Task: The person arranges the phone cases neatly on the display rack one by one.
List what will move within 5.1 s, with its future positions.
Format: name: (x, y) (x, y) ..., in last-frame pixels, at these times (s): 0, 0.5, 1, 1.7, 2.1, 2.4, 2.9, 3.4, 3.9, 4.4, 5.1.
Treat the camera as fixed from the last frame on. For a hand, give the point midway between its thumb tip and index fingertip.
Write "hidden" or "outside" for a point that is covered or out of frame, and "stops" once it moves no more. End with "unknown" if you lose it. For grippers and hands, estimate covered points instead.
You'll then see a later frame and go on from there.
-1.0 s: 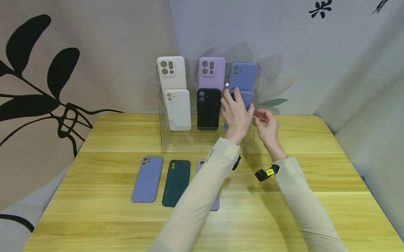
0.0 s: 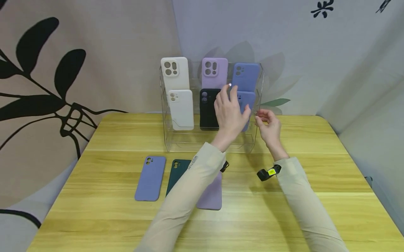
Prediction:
blue phone case: (151, 178) (151, 178) (151, 178) (151, 178) (151, 178) (151, 178) (151, 178) (152, 178) (155, 174) (165, 169) (183, 159)
left hand: (238, 95) (231, 104) (218, 116) (186, 137) (170, 146) (162, 153) (157, 159) (156, 160) (159, 154) (169, 150) (186, 139)

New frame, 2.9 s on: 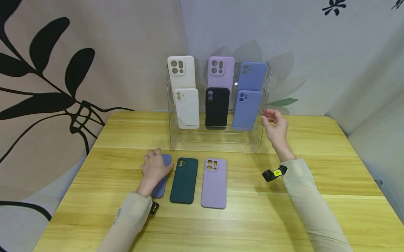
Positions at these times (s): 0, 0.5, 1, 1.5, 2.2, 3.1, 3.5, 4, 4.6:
blue phone case: (157, 176) (157, 176) (160, 172) (170, 167) (188, 158) (198, 125) (193, 123) (192, 128) (192, 130)
left hand: (162, 157) (161, 158) (165, 153) (175, 148) (191, 138) (200, 110) (195, 109) (194, 115) (194, 118)

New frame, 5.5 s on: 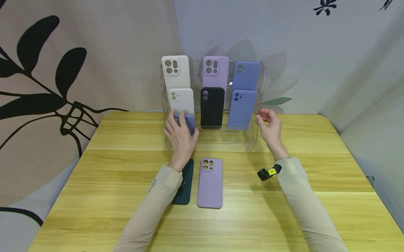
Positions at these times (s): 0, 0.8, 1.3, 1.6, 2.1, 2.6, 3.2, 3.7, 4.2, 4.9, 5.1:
dark green phone case: (181, 181) (181, 181) (181, 181) (181, 181) (181, 181) (181, 181) (180, 182) (183, 177) (190, 167) (200, 144) (203, 137)
left hand: (187, 119) (185, 131) (185, 150) (183, 156) (181, 163) (182, 167) (184, 166) (187, 160) (192, 149) (202, 128) (203, 121)

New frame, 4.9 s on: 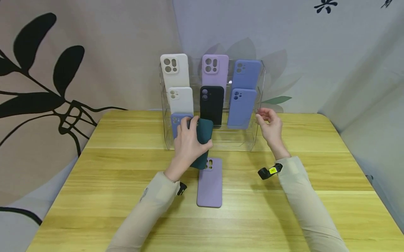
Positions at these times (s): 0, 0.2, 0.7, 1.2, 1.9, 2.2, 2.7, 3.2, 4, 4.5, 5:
dark green phone case: (199, 143) (202, 137) (209, 124) (212, 116) (215, 123) (216, 126) (214, 129) stops
left hand: (201, 127) (202, 120) (209, 108) (212, 102) (216, 111) (216, 115) (214, 119) (215, 119) (216, 143) (214, 159) (212, 168)

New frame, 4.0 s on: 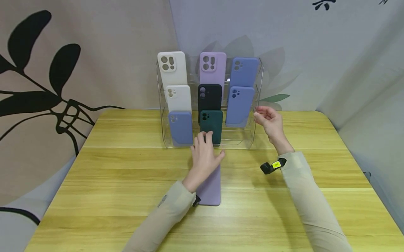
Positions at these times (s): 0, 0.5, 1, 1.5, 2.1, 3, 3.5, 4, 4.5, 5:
lilac phone case: (208, 181) (208, 181) (208, 181) (208, 182) (208, 181) (217, 164) (234, 134) (239, 114) (241, 119) (241, 124)
left hand: (214, 141) (212, 157) (210, 167) (212, 168) (212, 167) (222, 151) (237, 121) (241, 102) (243, 106) (242, 114)

